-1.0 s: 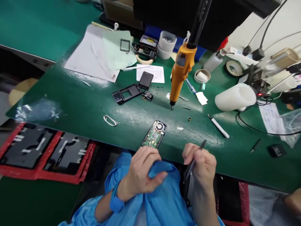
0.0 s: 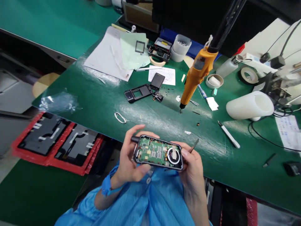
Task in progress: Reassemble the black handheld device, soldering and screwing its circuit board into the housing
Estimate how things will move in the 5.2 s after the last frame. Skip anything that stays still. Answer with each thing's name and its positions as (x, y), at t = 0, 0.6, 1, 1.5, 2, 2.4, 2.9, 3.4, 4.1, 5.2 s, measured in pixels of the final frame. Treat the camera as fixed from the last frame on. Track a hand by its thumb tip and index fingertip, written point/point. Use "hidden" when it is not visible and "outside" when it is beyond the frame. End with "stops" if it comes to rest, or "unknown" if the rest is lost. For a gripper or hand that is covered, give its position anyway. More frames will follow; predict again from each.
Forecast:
black handheld device with exposed green circuit board: (159, 153) (158, 137) (161, 137) (162, 138) (163, 137) (163, 137) (162, 137) (162, 137) (161, 136) (165, 144)
metal tweezers: (191, 150) (187, 159) (188, 162) (186, 162) (185, 159) (184, 159) (185, 159) (185, 158) (188, 157) (189, 181)
left hand: (153, 164)/(144, 127) (167, 139)/(160, 131) (170, 141)/(163, 133) (170, 141)/(162, 131) (170, 140)/(160, 128) (169, 140)/(160, 129) (169, 141)/(160, 130) (169, 143)/(160, 129) (164, 144)/(160, 131) (160, 155)/(163, 137)
right hand: (179, 147)/(168, 144) (172, 153)/(172, 144) (173, 156)/(173, 147) (173, 156)/(172, 147) (173, 153)/(172, 145) (171, 152)/(171, 145) (171, 153)/(170, 146) (170, 152)/(170, 146) (174, 149)/(173, 145) (172, 173)/(175, 165)

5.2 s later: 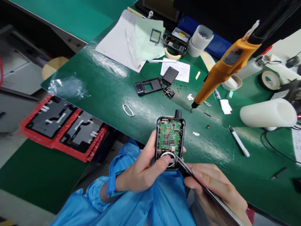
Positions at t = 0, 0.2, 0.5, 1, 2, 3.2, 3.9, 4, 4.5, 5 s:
black handheld device with exposed green circuit board: (170, 142) (170, 144) (172, 146) (170, 144) (172, 148) (169, 145) (169, 143) stops
metal tweezers: (207, 190) (204, 190) (200, 190) (199, 189) (197, 188) (206, 183) (203, 181) (203, 181) (199, 181) (195, 179)

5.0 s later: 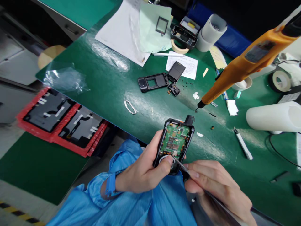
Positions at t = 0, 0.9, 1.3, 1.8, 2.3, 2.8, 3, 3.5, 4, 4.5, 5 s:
metal tweezers: (205, 191) (204, 187) (202, 185) (198, 186) (200, 185) (199, 186) (197, 185) (201, 185) (202, 185) (211, 184) (216, 183)
left hand: (176, 156)/(179, 137) (179, 152)/(178, 136) (176, 151)/(178, 138) (175, 151)/(176, 134) (176, 150)/(175, 132) (175, 150)/(176, 132) (175, 151)/(175, 131) (175, 151)/(176, 132) (173, 152)/(176, 130) (173, 156)/(176, 133) (175, 153)/(177, 129)
right hand: (187, 179)/(190, 173) (189, 180)/(191, 172) (186, 177)/(187, 170) (170, 183)/(174, 174) (192, 173)/(183, 168) (180, 174)/(180, 170) (179, 168)/(177, 168) (184, 176)/(183, 172) (185, 178)/(184, 165) (192, 170)/(194, 167) (192, 168)/(194, 166)

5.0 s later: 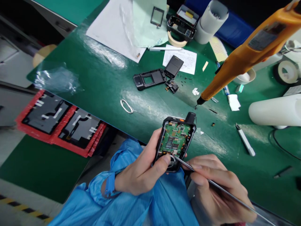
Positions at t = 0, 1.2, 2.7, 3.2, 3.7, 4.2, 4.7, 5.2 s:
metal tweezers: (216, 185) (208, 187) (205, 188) (212, 184) (209, 173) (213, 174) (210, 191) (206, 191)
right hand: (191, 169)/(192, 167) (191, 180)/(193, 169) (190, 178)/(189, 172) (188, 170)/(191, 165) (193, 160)/(192, 161) (208, 168)/(202, 165) (195, 186)/(192, 175) (191, 184)/(189, 171)

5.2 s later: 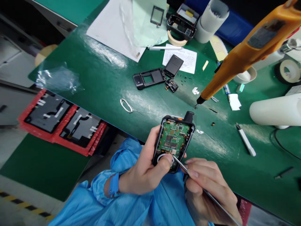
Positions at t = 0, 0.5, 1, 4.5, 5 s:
black handheld device with exposed green circuit board: (174, 143) (172, 142) (173, 142) (190, 147) (189, 151)
metal tweezers: (204, 190) (199, 189) (198, 188) hidden (220, 183)
left hand: (174, 153)/(173, 130) (174, 153)/(171, 129) (173, 152)/(172, 128) (187, 161)/(186, 132) (183, 160)/(185, 135)
right hand: (189, 183)/(188, 170) (191, 183)/(186, 175) (188, 182)/(183, 176) unknown

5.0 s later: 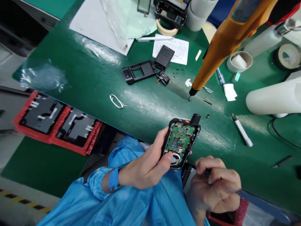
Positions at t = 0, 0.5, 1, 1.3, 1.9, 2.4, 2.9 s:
black handheld device with exposed green circuit board: (180, 143) (178, 141) (176, 138) (173, 137) (169, 131) (168, 129) (166, 129)
metal tweezers: (210, 173) (223, 156) (212, 150) (210, 144) (218, 137) (218, 116) (224, 127)
left hand: (174, 152)/(176, 127) (170, 150)/(174, 128) (170, 142)/(177, 123) (177, 148)/(178, 125) (163, 135)/(172, 117) (163, 134)/(171, 116) (163, 133)/(163, 120)
right hand: (236, 182)/(207, 184) (219, 148)/(204, 156) (207, 140)/(201, 149) (204, 138)/(203, 142) (213, 131)/(208, 132) (208, 112)/(210, 118) (218, 121)/(216, 124)

